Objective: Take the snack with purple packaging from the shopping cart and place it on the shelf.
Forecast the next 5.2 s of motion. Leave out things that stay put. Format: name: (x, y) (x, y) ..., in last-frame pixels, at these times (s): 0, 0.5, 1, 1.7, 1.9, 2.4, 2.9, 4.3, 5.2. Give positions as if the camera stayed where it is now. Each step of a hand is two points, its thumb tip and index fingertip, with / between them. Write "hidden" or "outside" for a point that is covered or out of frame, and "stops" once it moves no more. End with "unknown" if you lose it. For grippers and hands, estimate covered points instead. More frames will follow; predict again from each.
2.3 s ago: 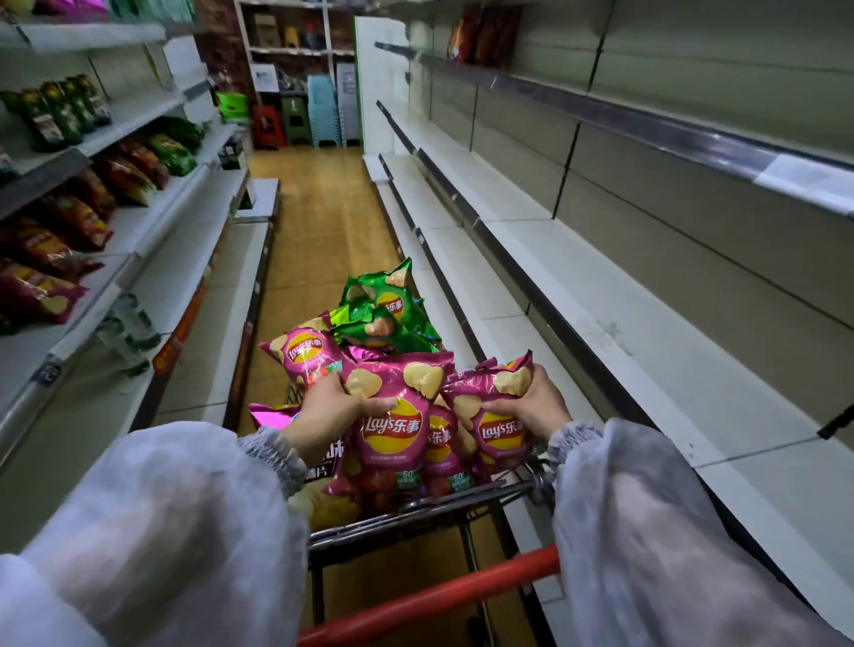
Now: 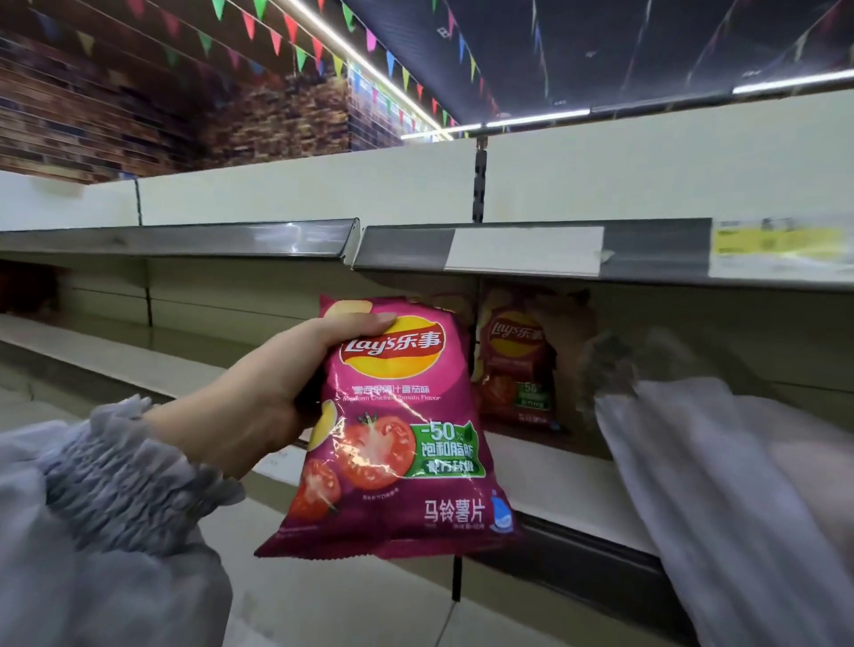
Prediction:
purple Lay's chip bag: hidden (518, 351) (504, 296) hidden hidden hidden hidden hidden hidden
purple Lay's chip bag: hidden hidden (459, 395) (502, 355) (482, 355) (492, 357) (487, 353) hidden hidden

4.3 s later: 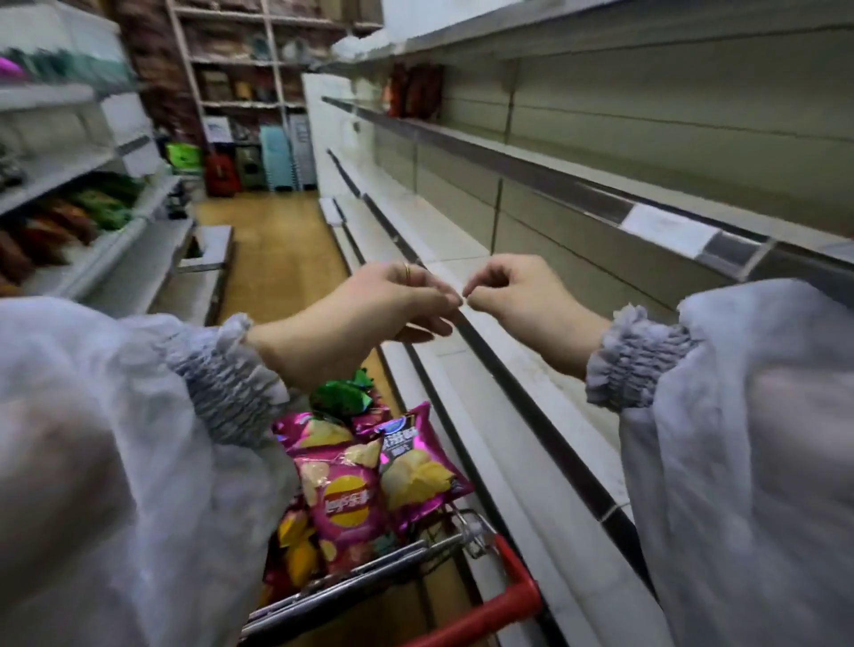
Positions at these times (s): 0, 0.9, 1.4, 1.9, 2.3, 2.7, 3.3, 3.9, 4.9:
purple Lay's chip bag: (343, 504) (344, 501) (337, 387) (604, 240) outside outside outside outside hidden
left hand: (448, 307)/(452, 308) (258, 429)/(262, 429) (344, 349)/(339, 333) (618, 223)/(615, 215) outside outside (773, 173)/(782, 171) (669, 195)/(681, 191) (203, 398)/(204, 396)
right hand: (458, 299)/(452, 302) (321, 489)/(342, 434) (338, 377)/(351, 351) (621, 193)/(666, 112) outside outside outside outside (257, 384)/(262, 404)

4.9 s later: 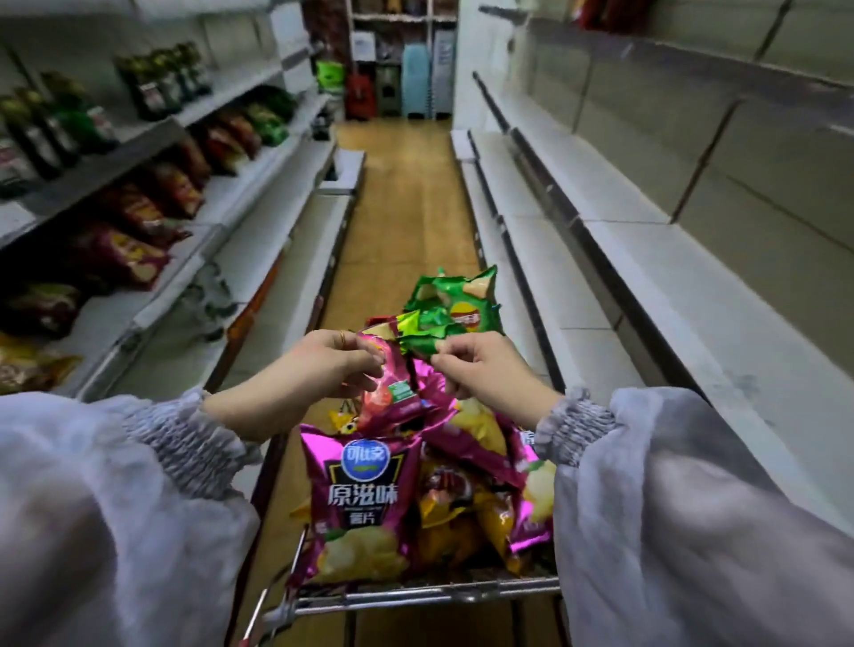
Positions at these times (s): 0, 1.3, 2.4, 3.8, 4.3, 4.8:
purple Lay's chip bag: (384, 380) (369, 336) hidden hidden hidden hidden
left hand: (380, 363)/(383, 364) (374, 334)/(367, 350) unknown
right hand: (434, 358)/(441, 385) (363, 373)/(404, 332) unknown

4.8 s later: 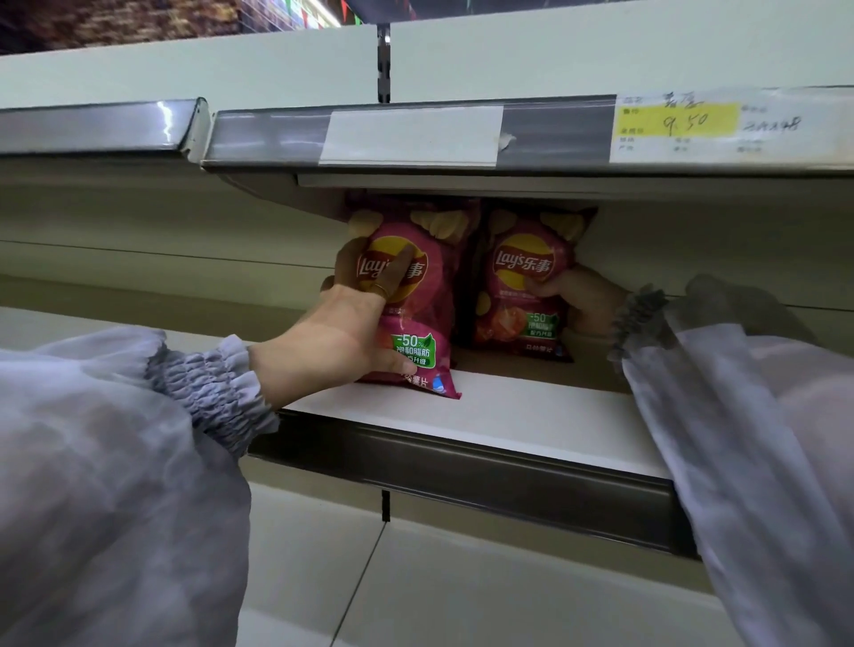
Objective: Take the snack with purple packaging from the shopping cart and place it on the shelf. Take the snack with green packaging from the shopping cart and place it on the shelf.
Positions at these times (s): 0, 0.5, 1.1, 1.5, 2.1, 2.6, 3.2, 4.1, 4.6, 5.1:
purple Lay's chip bag: (527, 280) (525, 284) (522, 276) (527, 260) stops
left hand: (414, 364)/(409, 242) (416, 361)/(410, 237) (404, 365)/(379, 290) (213, 393)/(220, 414) unknown
right hand: (510, 286)/(515, 273) (510, 314)/(516, 238) (484, 325)/(483, 264) (199, 359)/(232, 367) unknown

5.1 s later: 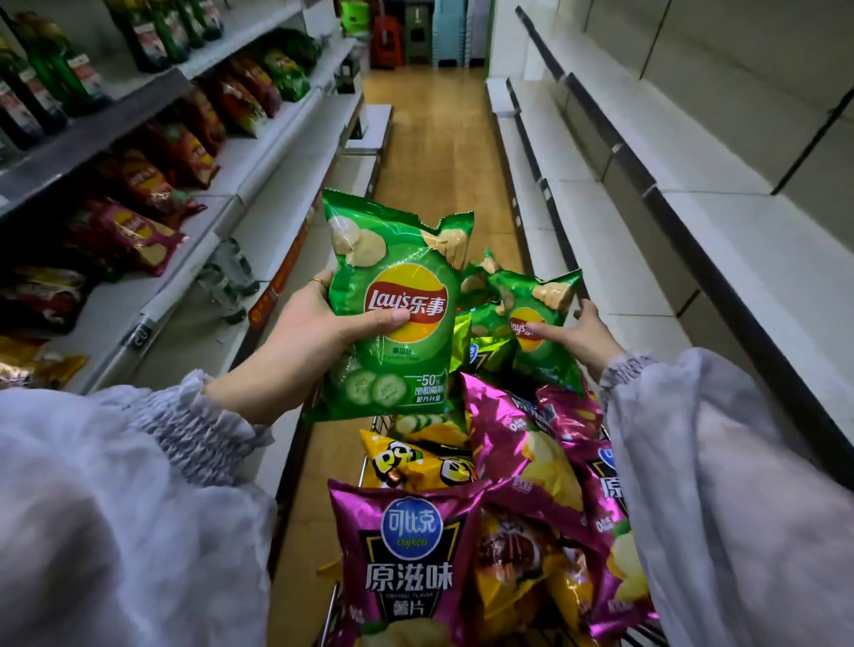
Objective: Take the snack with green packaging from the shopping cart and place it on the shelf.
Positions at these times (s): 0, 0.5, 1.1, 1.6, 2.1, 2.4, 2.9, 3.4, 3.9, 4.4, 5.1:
green Lay's chip bag: (394, 310) (411, 331) (544, 318) hidden hidden hidden hidden hidden hidden hidden hidden
green Lay's chip bag: (536, 327) (537, 322) (777, 299) hidden hidden hidden hidden hidden hidden hidden hidden
left hand: (403, 323)/(381, 285) (420, 338)/(399, 304) (572, 338)/(532, 280) unknown
right hand: (523, 325)/(579, 300) (520, 331)/(560, 318) (785, 281)/(793, 265) unknown

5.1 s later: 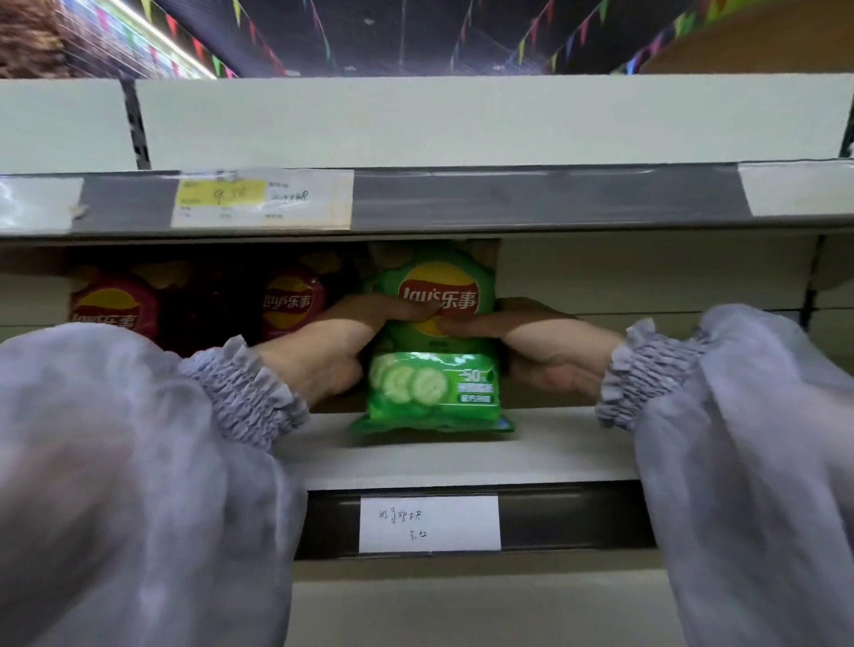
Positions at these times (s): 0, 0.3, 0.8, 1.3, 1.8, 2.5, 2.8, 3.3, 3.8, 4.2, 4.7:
green Lay's chip bag: (434, 340) (400, 327) (399, 324) (396, 329) (376, 336) hidden hidden hidden hidden hidden hidden
right hand: (436, 332)/(429, 322) (395, 331)/(405, 315) (397, 330)/(401, 321) (404, 307)/(407, 317) (170, 419)/(184, 462) unknown

